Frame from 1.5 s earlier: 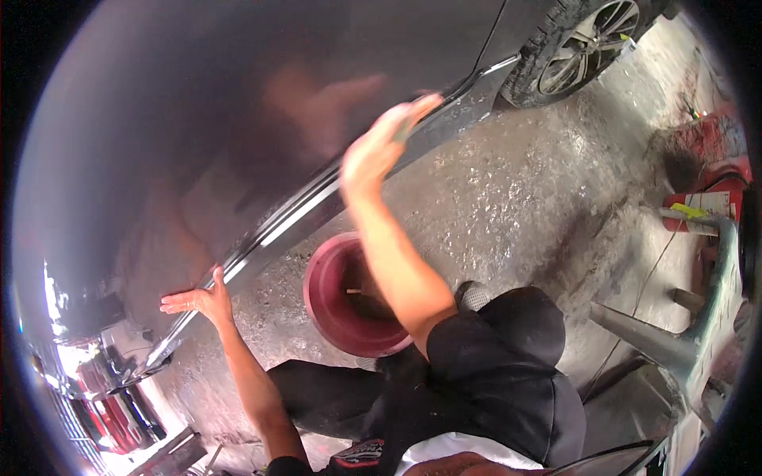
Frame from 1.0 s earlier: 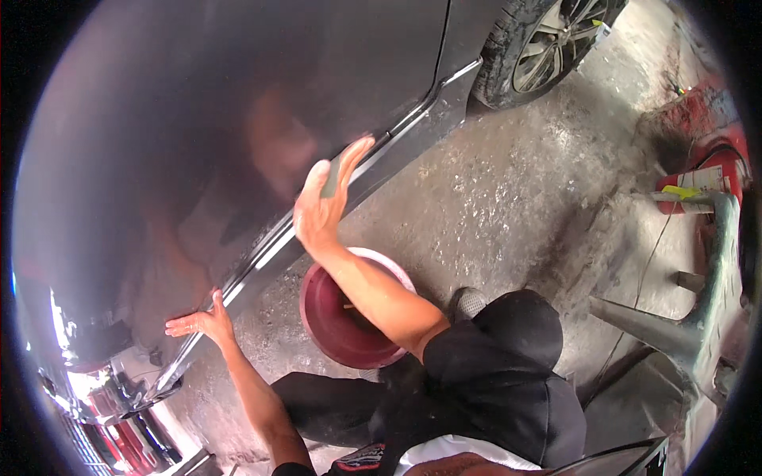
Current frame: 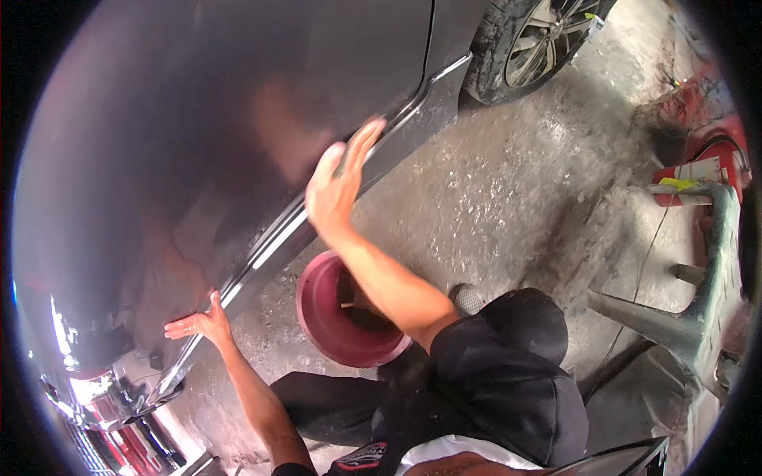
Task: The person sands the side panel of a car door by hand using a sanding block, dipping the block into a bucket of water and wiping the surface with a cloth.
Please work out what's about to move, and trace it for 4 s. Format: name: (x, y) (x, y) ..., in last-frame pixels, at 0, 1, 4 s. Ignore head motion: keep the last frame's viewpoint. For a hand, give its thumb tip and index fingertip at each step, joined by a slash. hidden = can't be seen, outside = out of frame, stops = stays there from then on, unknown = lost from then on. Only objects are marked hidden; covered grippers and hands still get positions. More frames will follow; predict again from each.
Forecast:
green sanding block: (343, 161) (252, 276) (207, 241)
left hand: (216, 286)/(169, 325) (235, 307)/(219, 304) (193, 243)/(180, 274)
right hand: (342, 138)/(381, 119) (236, 283)/(249, 251) (345, 263)/(336, 243)

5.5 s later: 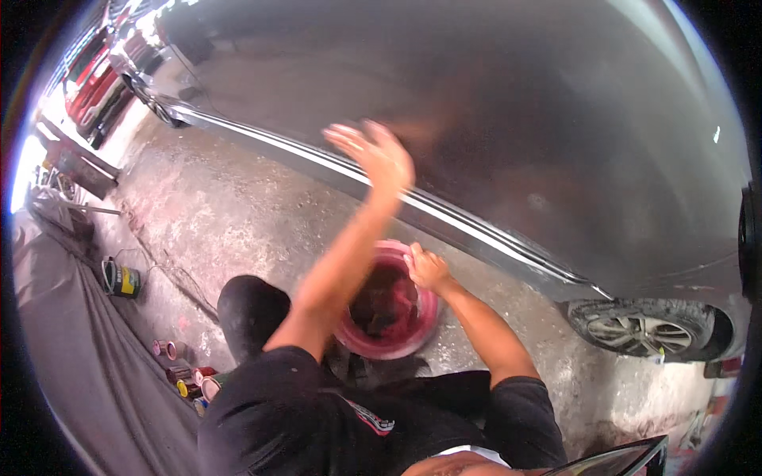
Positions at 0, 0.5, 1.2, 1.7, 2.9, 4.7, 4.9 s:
green sanding block: (363, 138) (516, 203) (310, 92) (439, 151) (316, 80) (228, 46) (343, 72)
left hand: (370, 126)/(333, 122) (509, 202)/(486, 162) (338, 84)/(296, 90) (404, 110)/(340, 82) (355, 83)/(300, 59) (330, 53)/(276, 21) (346, 66)/(292, 30)
right hand: (401, 256)/(408, 254) (411, 270)/(423, 262) (415, 262)/(427, 258) (419, 261)/(429, 256) (413, 253)/(424, 248) (396, 248)/(415, 248) (401, 249)/(420, 250)

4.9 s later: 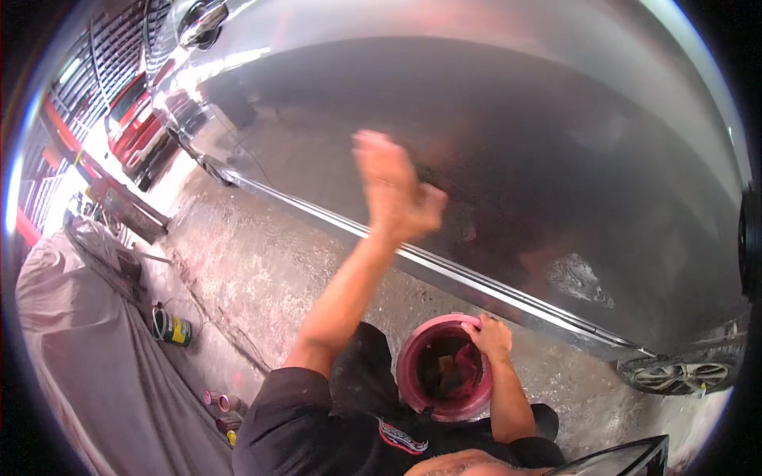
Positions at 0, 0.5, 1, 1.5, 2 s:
green sanding block: (414, 178) (353, 144) (486, 212) (590, 289) (441, 231)
left hand: (415, 169)/(359, 134) (396, 140)/(338, 123) (475, 196)/(427, 154) (590, 289)/(580, 252) (447, 218)/(405, 206)

